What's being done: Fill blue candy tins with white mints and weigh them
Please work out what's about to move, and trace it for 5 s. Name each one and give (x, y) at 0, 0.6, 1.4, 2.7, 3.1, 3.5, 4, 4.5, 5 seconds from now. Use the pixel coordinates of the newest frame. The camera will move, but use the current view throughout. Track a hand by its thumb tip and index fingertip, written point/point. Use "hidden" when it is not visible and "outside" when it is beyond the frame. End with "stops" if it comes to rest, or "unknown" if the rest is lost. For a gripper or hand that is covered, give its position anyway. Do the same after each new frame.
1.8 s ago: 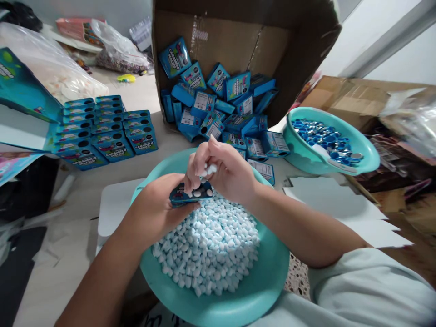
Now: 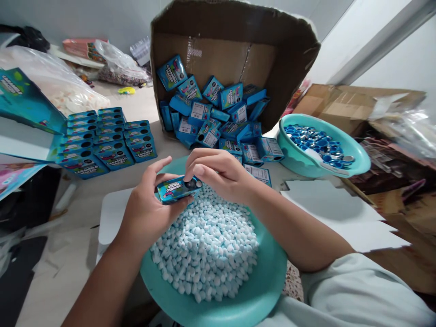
blue candy tin: (178, 189) (173, 188) (106, 196) (103, 198) (115, 193) (131, 187) (120, 185) (131, 190) (135, 192)
left hand: (191, 195)/(168, 158) (186, 192)/(167, 158) (120, 204)/(108, 171) outside/(27, 170) unknown
right hand: (191, 169)/(187, 185) (178, 168)/(175, 173) (177, 227)/(171, 204) (178, 198)/(178, 204) (183, 207)/(175, 203) (184, 211)/(176, 208) (179, 206)/(171, 201) (169, 192)/(151, 190) (165, 194)/(153, 185)

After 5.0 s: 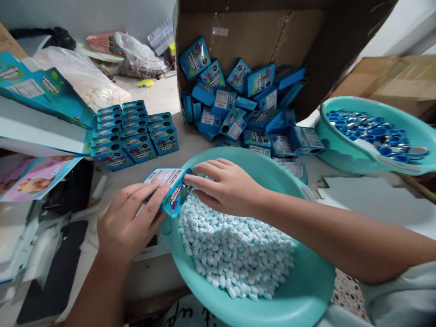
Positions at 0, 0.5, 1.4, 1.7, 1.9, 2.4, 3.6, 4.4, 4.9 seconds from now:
blue candy tin: (168, 187) (162, 183) (164, 185) (171, 190) (170, 187) (145, 180) (135, 197) (142, 177) (153, 179)
left hand: (164, 200)/(171, 185) (156, 194)/(168, 181) (153, 196)/(166, 188) (158, 202)/(174, 192) (157, 198)/(171, 188) (142, 191)/(134, 169) (63, 181)/(103, 168) (141, 191)/(139, 165) (153, 195)/(169, 187)
right hand: (195, 189)/(181, 180) (195, 191)/(191, 189) (200, 186)/(183, 183) (200, 191)/(188, 188) (201, 188)/(189, 187) (212, 176)/(199, 183) (212, 221)/(199, 203) (215, 217)/(208, 208) (215, 218)/(208, 208)

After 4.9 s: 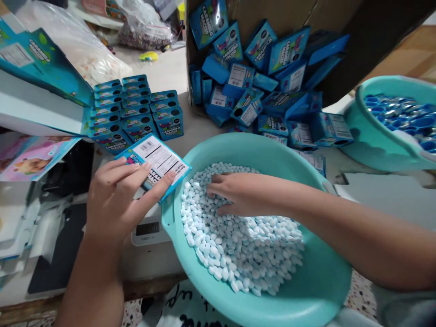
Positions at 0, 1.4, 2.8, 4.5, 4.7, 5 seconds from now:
blue candy tin: (154, 164) (137, 182) (174, 94) (164, 86) stops
blue candy tin: (247, 108) (247, 108) (247, 108) (249, 105) (250, 95) (206, 183)
left hand: (155, 182)/(172, 174) (134, 189)/(121, 156) (183, 132)/(182, 93) unknown

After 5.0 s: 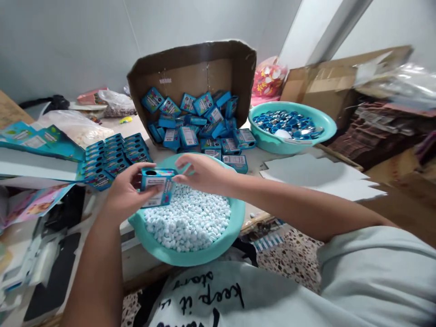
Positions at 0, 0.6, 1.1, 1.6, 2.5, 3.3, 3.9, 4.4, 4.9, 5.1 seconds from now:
blue candy tin: (157, 186) (165, 178) (165, 176) (170, 176) (161, 173) (175, 187) (177, 187) (173, 185) (156, 175) (160, 174)
handful of white mints: hidden hidden hidden hidden hidden (172, 167) (162, 170) (159, 172) (156, 164) (157, 164)
left hand: (166, 184)/(155, 165) (168, 179)/(164, 171) (165, 177)/(160, 162) (166, 178)/(164, 164) (161, 174)/(157, 166) (176, 191)/(180, 177) (176, 188)/(178, 175) (173, 186)/(172, 172) (159, 175)/(150, 168) (159, 177)/(151, 169)
right hand: (176, 186)/(175, 176) (184, 221)/(169, 218) (175, 191)/(173, 187) (169, 186)/(168, 196) unknown

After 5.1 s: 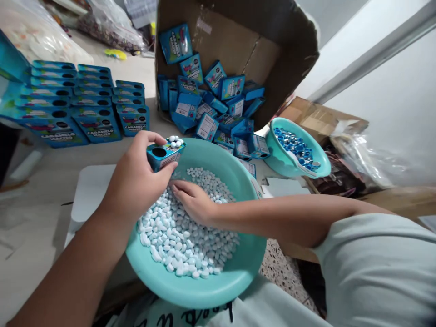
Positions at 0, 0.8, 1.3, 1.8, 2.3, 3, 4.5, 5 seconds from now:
blue candy tin: (166, 154) (168, 156) (162, 153) (187, 187) (187, 189) (187, 188) (170, 172) (175, 166)
handful of white mints: hidden (177, 205) (200, 172) (219, 152) (206, 152) (195, 167) (176, 163) hidden
left hand: (172, 162)/(161, 146) (172, 166)/(162, 147) (170, 159)/(152, 130) (185, 192)/(199, 178) (187, 195)/(196, 178) (190, 190)/(195, 179) (179, 172)/(178, 156) (177, 172)/(167, 136)
right hand: (167, 188)/(157, 192) (167, 181)/(151, 196) (186, 146)/(183, 160) (226, 114)/(204, 133) (213, 124)/(199, 143) (201, 143)/(190, 158) (181, 161)/(175, 154) (186, 156)/(180, 162)

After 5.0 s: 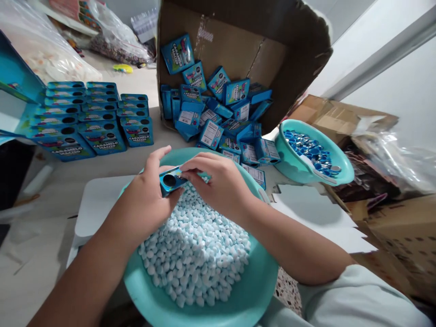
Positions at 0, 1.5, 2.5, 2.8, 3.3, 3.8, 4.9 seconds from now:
blue candy tin: (175, 180) (171, 175) (178, 197) (183, 194) (180, 188) (176, 190) (172, 175)
handful of white mints: hidden (173, 234) (191, 187) (190, 189) (188, 184) (179, 186) (180, 165)
left hand: (178, 186)/(167, 149) (175, 183)/(165, 154) (175, 207)/(183, 176) (177, 205)/(179, 188) (184, 196)/(174, 175) (181, 197)/(179, 175) (184, 184)/(171, 157)
right hand: (186, 171)/(179, 177) (177, 246)/(168, 230) (170, 215)/(175, 187) (163, 220)/(176, 190) (183, 173)/(191, 173) (185, 183)/(182, 188) (197, 167)/(191, 172)

